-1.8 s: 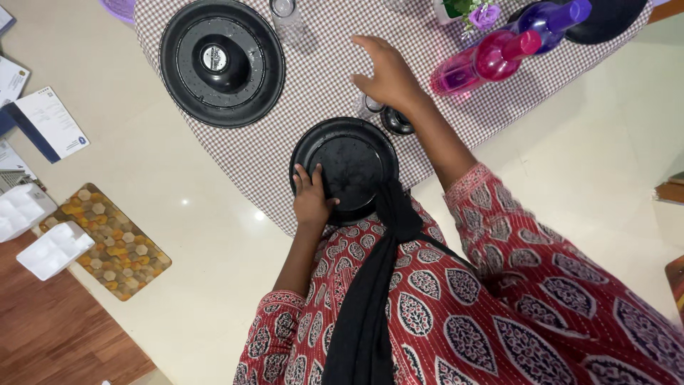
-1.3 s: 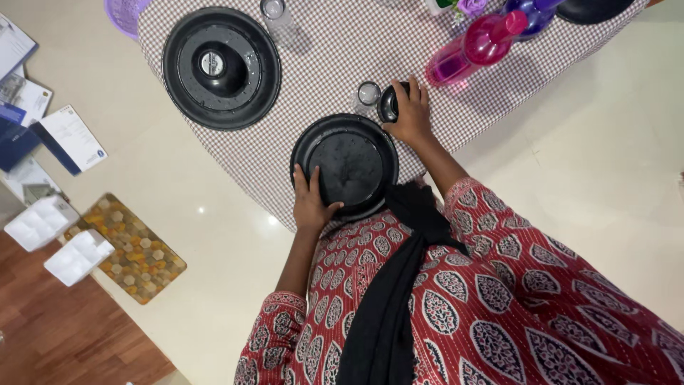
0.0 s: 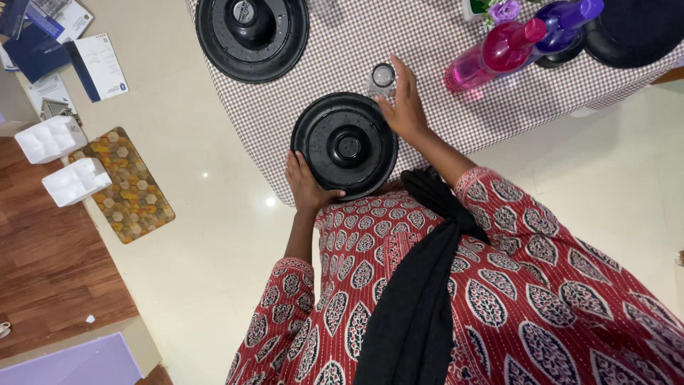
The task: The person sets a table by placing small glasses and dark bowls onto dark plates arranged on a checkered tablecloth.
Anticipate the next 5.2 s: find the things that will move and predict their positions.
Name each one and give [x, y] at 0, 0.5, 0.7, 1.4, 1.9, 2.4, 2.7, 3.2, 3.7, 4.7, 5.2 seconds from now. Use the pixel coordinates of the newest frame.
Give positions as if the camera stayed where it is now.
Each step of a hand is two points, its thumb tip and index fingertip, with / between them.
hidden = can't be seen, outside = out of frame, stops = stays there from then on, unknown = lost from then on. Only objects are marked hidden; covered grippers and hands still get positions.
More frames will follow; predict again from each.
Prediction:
black plate: [344, 145] [358, 131] [359, 131] [359, 132] [348, 119] stops
small black bowl: [562, 51] [562, 51] [562, 51] [562, 51] [562, 51] [562, 51] [562, 51] [563, 40] [576, 48] [608, 29] [608, 29]
left hand: [344, 194]/[295, 151] [357, 178]/[311, 130] [379, 163]/[332, 116] [379, 155]/[353, 106] [396, 149]/[412, 118] [416, 159]/[414, 122] [418, 155]/[416, 121] [446, 139]/[425, 105] [496, 126]/[455, 107] [502, 138]/[458, 114] [500, 138]/[455, 116]
right hand: [381, 94]/[401, 57] [404, 90]/[427, 51] [405, 134]/[415, 108] [409, 142]/[411, 112] [426, 146]/[428, 132] [462, 160]/[452, 141] [504, 125]/[502, 117] [558, 59]/[612, 26] [597, 60]/[644, 7] [589, 10]/outside outside

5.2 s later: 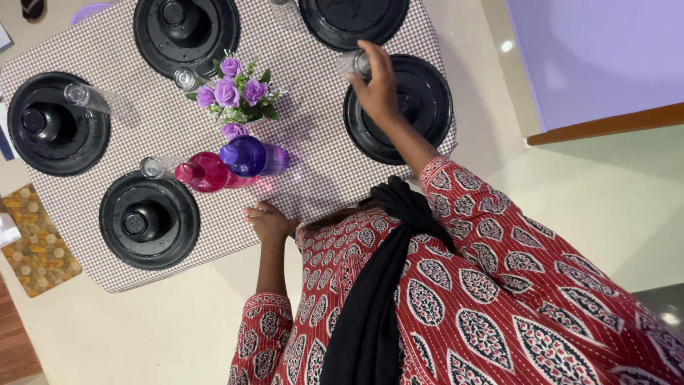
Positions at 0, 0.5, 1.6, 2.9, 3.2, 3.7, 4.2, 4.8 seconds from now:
small clear glass: [357, 64] [395, 69] [342, 132] [342, 132] [342, 132] [342, 132] [342, 132] [334, 132]
left hand: [300, 219]/[253, 202] [300, 219]/[253, 200] [321, 186]/[260, 187] [332, 179]/[292, 181] [330, 179]/[291, 183] [327, 172]/[281, 183] [327, 181]/[280, 186] [319, 185]/[255, 186]
right hand: [347, 76]/[362, 44] [377, 82]/[397, 52] [328, 105]/[339, 72] outside outside outside [294, 67]/[294, 70] [319, 135]/[300, 125]

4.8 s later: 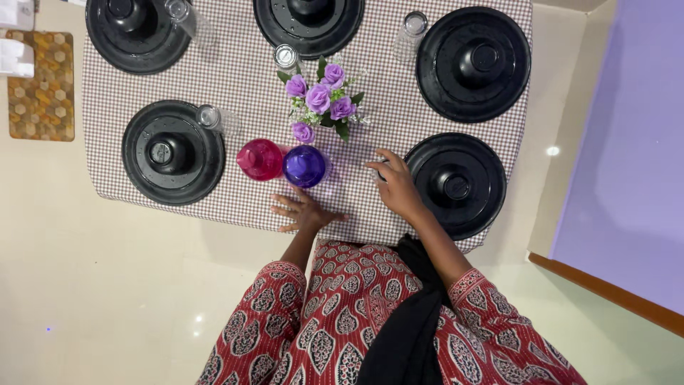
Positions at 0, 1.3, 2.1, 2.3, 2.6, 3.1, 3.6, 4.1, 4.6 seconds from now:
small clear glass: [383, 171] [375, 172] [374, 189] [377, 189] [383, 190] [388, 184] stops
small clear glass: [286, 59] [286, 59] [286, 59] [286, 59] [286, 59] [286, 59] [291, 58] [311, 14] [366, 40]
right hand: [377, 181]/[366, 164] [365, 186]/[365, 162] [361, 198]/[371, 176] [364, 197]/[375, 176] [367, 203]/[381, 176] [332, 59]/[340, 42] [283, 69]/[280, 46] [305, 20]/outside [366, 43]/[359, 20]

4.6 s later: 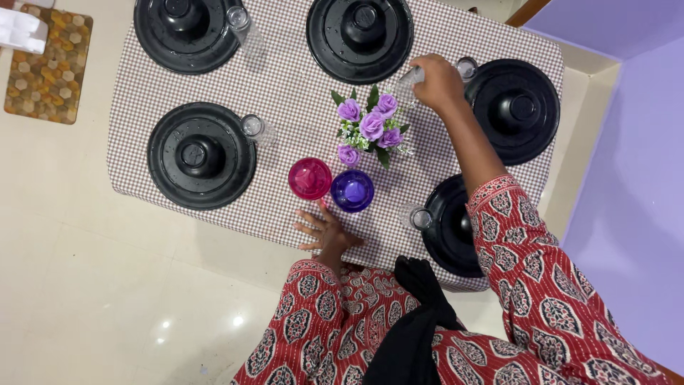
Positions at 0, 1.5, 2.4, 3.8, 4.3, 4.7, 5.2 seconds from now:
small clear glass: [419, 218] [419, 218] [419, 218] [406, 224] [405, 222] [410, 195] [257, 113]
small clear glass: [410, 81] [407, 140] [403, 144] stops
small clear glass: [465, 70] [465, 70] [457, 144] [425, 152] stops
left hand: [366, 242]/[315, 201] [367, 241]/[315, 200] [364, 246]/[316, 206] [358, 242]/[306, 203] [342, 235]/[312, 204] [273, 222]/[271, 210] [261, 217]/[278, 198]
right hand: [414, 85]/[412, 63] [412, 156]/[420, 111] [444, 155]/[459, 128] [397, 234]/[410, 205] [400, 224]/[414, 203] [409, 191]/[442, 184] [291, 123]/[301, 97]

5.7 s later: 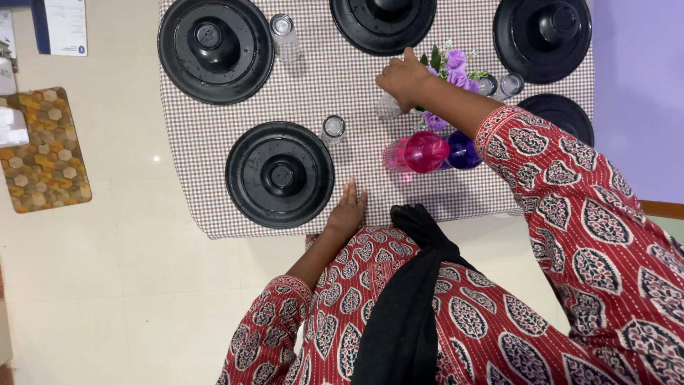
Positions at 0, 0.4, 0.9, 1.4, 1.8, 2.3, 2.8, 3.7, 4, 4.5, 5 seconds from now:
small clear glass: [333, 130] [333, 130] [347, 117] [368, 107] [373, 110] stops
small clear glass: [284, 33] [284, 33] [284, 33] [284, 33] [284, 33] [294, 53] [358, 97] [474, 175] stops
left hand: [343, 206]/[364, 187] [343, 207]/[364, 187] [344, 206]/[365, 187] [342, 208]/[363, 187] [345, 217]/[365, 196] [345, 217]/[362, 194] [344, 213]/[354, 192] [351, 217]/[349, 201] [354, 215]/[354, 200] [352, 212]/[353, 200] [352, 211]/[357, 205]
right hand: [405, 113]/[387, 86] [358, 121]/[342, 87] [358, 125]/[341, 111] [383, 114]/[362, 99] [326, 70]/[310, 36] [301, 50]/[284, 40] unknown

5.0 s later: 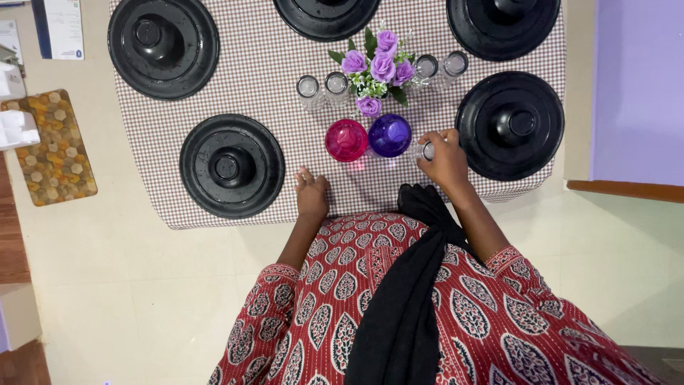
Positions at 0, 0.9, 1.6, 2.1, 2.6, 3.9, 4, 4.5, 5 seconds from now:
small clear glass: [426, 151] [460, 128] [410, 126] [409, 124] [422, 121] [425, 131] [424, 130] [424, 132] [518, 55]
right hand: [420, 162]/[423, 142] [449, 134]/[462, 112] [385, 139]/[406, 89] [380, 155]/[417, 77] [402, 133]/[428, 94] [408, 145]/[417, 116] [407, 145]/[417, 116] [404, 146]/[420, 120] [480, 70]/[512, 51]

